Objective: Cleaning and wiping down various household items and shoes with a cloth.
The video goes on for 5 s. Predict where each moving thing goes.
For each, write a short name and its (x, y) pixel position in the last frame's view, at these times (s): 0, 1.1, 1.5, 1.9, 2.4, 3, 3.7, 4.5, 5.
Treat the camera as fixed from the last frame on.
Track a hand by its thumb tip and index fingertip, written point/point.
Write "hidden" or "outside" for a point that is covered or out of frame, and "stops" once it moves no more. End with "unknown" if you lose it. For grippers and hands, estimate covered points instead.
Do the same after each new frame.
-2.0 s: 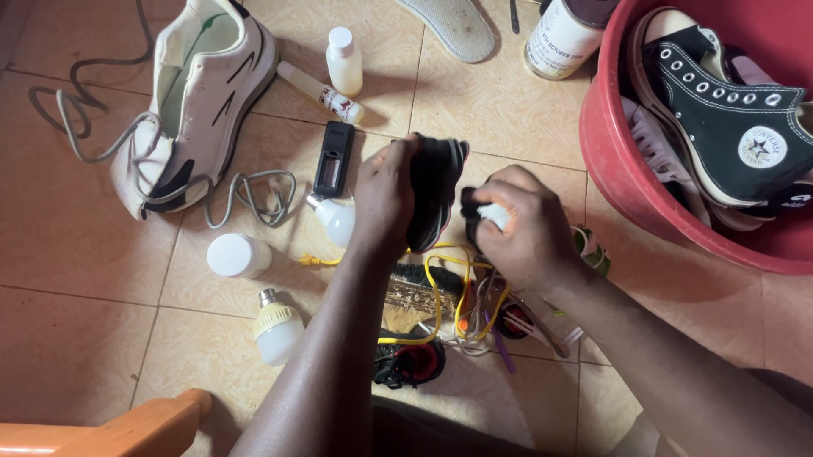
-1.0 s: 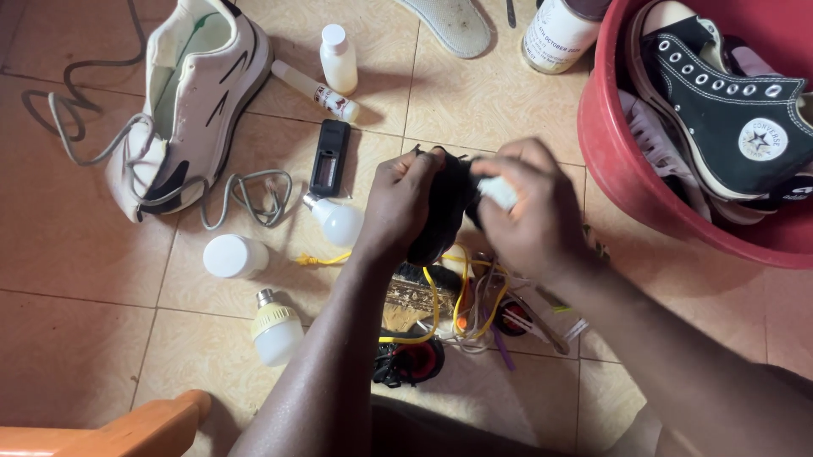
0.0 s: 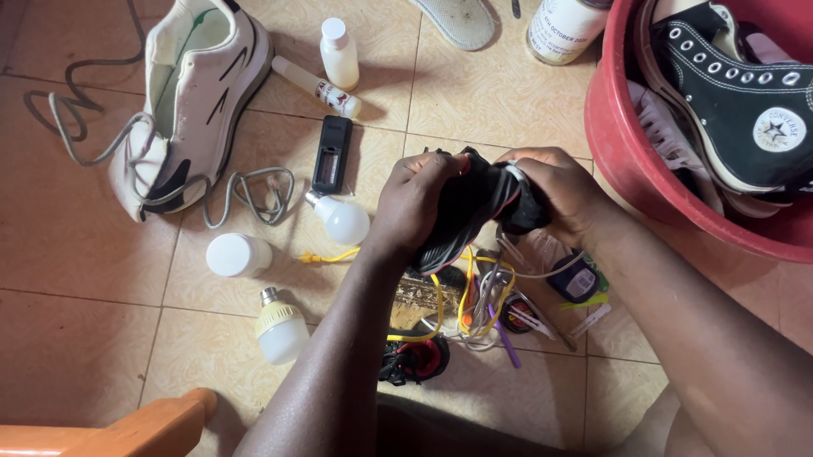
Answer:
black and grey cloth: (522, 203) (496, 166) stops
left hand: (457, 158)/(462, 184) (470, 181)/(484, 172) (458, 156)/(464, 167) (448, 153)/(444, 156) (480, 179)/(472, 183) (468, 166)/(471, 189) (465, 162)/(440, 177) (465, 197)/(458, 189) (468, 196)/(458, 195)
right hand: (510, 167)/(489, 174) (486, 172)/(478, 164) (495, 167)/(488, 169) (532, 139)/(516, 147) (485, 171)/(468, 156) (476, 186)/(475, 182) (474, 187)/(469, 182) (485, 192)/(477, 191) (492, 183)/(489, 186)

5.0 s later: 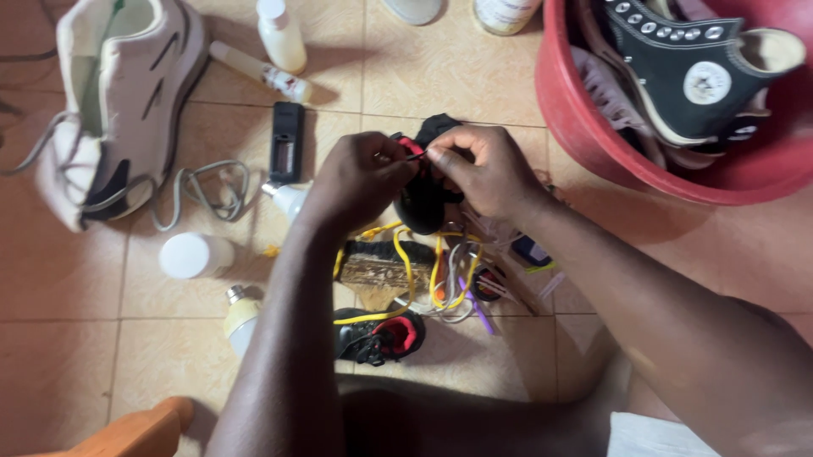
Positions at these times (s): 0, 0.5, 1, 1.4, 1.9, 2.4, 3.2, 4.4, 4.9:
small black shoe with red lining: (418, 188) (423, 187) (418, 185) (422, 186) (409, 182) (391, 176) (394, 182) (397, 119) (396, 112)
left hand: (409, 167)/(401, 169) (400, 173)/(399, 157) (374, 182)/(375, 183) (392, 180)/(393, 167) (385, 133)/(380, 143) (363, 127)/(353, 144) (355, 158)/(345, 148) (374, 140)/(357, 144) (396, 136)/(389, 126)
right hand: (433, 153)/(431, 157) (441, 156)/(440, 157) (470, 148)/(470, 155) (467, 138)/(467, 144) (446, 145)/(442, 136) (433, 144)/(423, 138) (408, 150)/(399, 150) (416, 128)/(407, 123) (414, 132)/(418, 128)

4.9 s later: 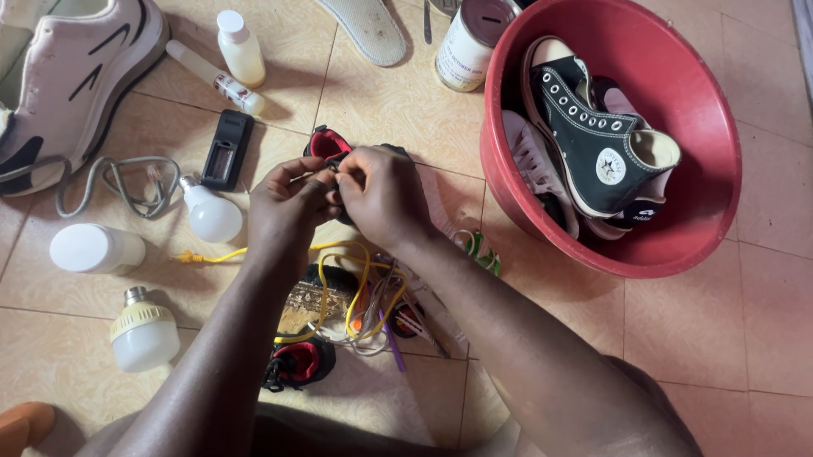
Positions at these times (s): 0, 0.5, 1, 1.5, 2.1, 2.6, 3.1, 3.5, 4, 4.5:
small black shoe with red lining: (329, 152) (332, 152) (342, 170) (331, 159) (333, 164) (336, 160) (337, 161) (343, 173) (342, 167) (344, 166)
left hand: (325, 174)/(322, 163) (342, 179)/(348, 176) (313, 171)/(322, 163) (338, 175)/(349, 185) (345, 182)/(355, 190) (363, 204)/(359, 183) (357, 200)/(369, 177) (342, 170)/(360, 185) (347, 171)/(357, 196) (366, 197)/(359, 195)
right hand: (342, 174)/(346, 171) (333, 171)/(338, 176) (374, 186)/(374, 189) (353, 191)/(350, 184) (357, 191)/(354, 187) (356, 194)/(351, 188) (364, 179)/(349, 166) (362, 180)/(361, 175) (356, 194)/(356, 187) (361, 183)/(362, 184)

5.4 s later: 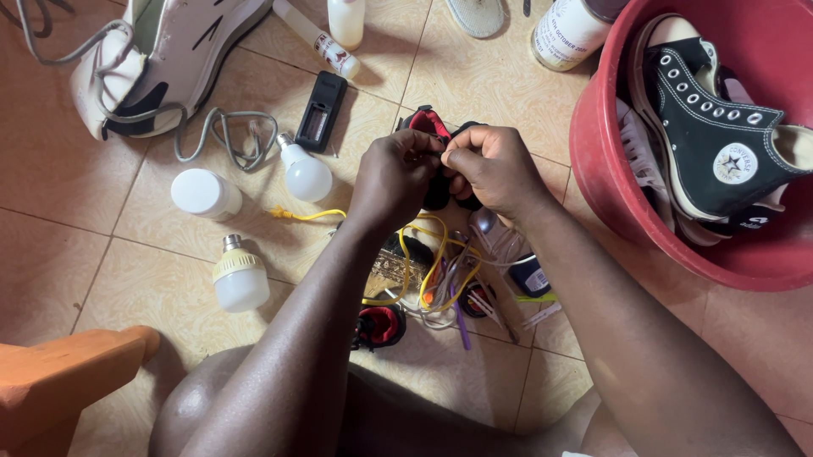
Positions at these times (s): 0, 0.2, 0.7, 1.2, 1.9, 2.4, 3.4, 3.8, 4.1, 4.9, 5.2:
small black shoe with red lining: (429, 140) (428, 140) (433, 145) (424, 139) (418, 140) (422, 145) (430, 161) (433, 154) (455, 147) (738, 174) (793, 155)
left hand: (442, 160)/(439, 157) (439, 161)/(441, 163) (443, 156)/(444, 165) (430, 145)/(427, 157) (428, 142)/(428, 158) (419, 140)/(420, 145) (377, 128)/(400, 153) (380, 123)/(405, 146) (388, 117)/(415, 148) (484, 152)/(499, 135) (549, 109)/(564, 101)
right hand: (446, 156)/(444, 160) (446, 154)/(443, 159) (450, 146)/(447, 138) (446, 160)/(452, 148) (441, 159)/(449, 159) (444, 172)/(454, 171) (444, 184)/(459, 169) (437, 184)/(448, 150) (448, 184)/(462, 142) (650, 197)/(683, 163) (686, 176)/(726, 151)

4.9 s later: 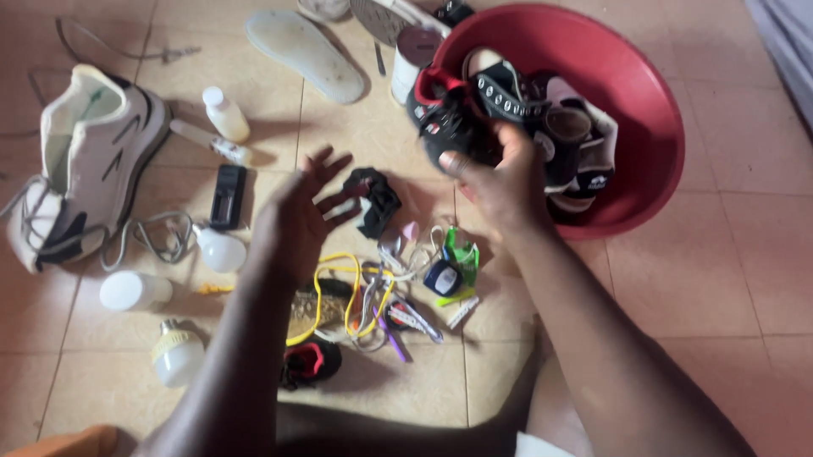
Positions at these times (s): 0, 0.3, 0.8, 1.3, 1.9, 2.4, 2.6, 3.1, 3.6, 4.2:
small black shoe with red lining: (451, 122) (492, 100) (493, 106) (474, 123) (459, 127) stops
black and grey cloth: (372, 201) (372, 201) (372, 201) (372, 201) (372, 201) (372, 201) (372, 201) (372, 201) (366, 182) (367, 180)
black remote control: (229, 197) (229, 197) (229, 197) (229, 197) (229, 197) (229, 197) (229, 197) (226, 179) stops
left hand: (303, 162)/(332, 149) (341, 118)/(370, 111) (396, 100)/(410, 101) (333, 134)/(355, 139) (214, 176)/(233, 175) (235, 185)/(219, 175) (238, 214)/(190, 182) (247, 213)/(214, 187) (233, 205)/(215, 195) (260, 204)/(200, 177)
right hand: (446, 158)/(464, 128) (473, 137)/(496, 111) (475, 140)/(492, 117) (472, 147)/(488, 119) (490, 143)/(492, 133) (480, 142)/(479, 139) (475, 142)/(474, 140) (390, 173)/(393, 165) (368, 234)/(363, 200) (367, 235)/(363, 203)

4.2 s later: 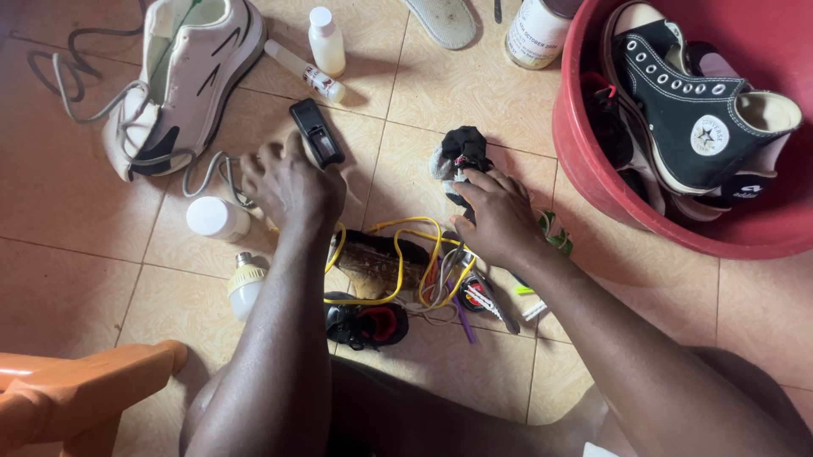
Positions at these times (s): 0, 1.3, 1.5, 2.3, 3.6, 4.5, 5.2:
black and grey cloth: (460, 159) (463, 159) (463, 160) (464, 159) (454, 161) (433, 134) (432, 159)
black remote control: (316, 133) (327, 132) (327, 131) (349, 119) (387, 144) (414, 180) (415, 160)
left hand: (348, 171)/(293, 133) (351, 179)/(348, 165) (346, 179)/(345, 147) (323, 122)/(325, 101) (393, 158)/(398, 130) (397, 141)/(429, 125) (397, 147)/(421, 140)
right hand: (455, 221)/(456, 185) (453, 223)/(456, 187) (451, 223)/(455, 186) (458, 216)/(454, 184) (464, 182)/(462, 141) (428, 164)/(426, 131) (424, 186)/(416, 162)

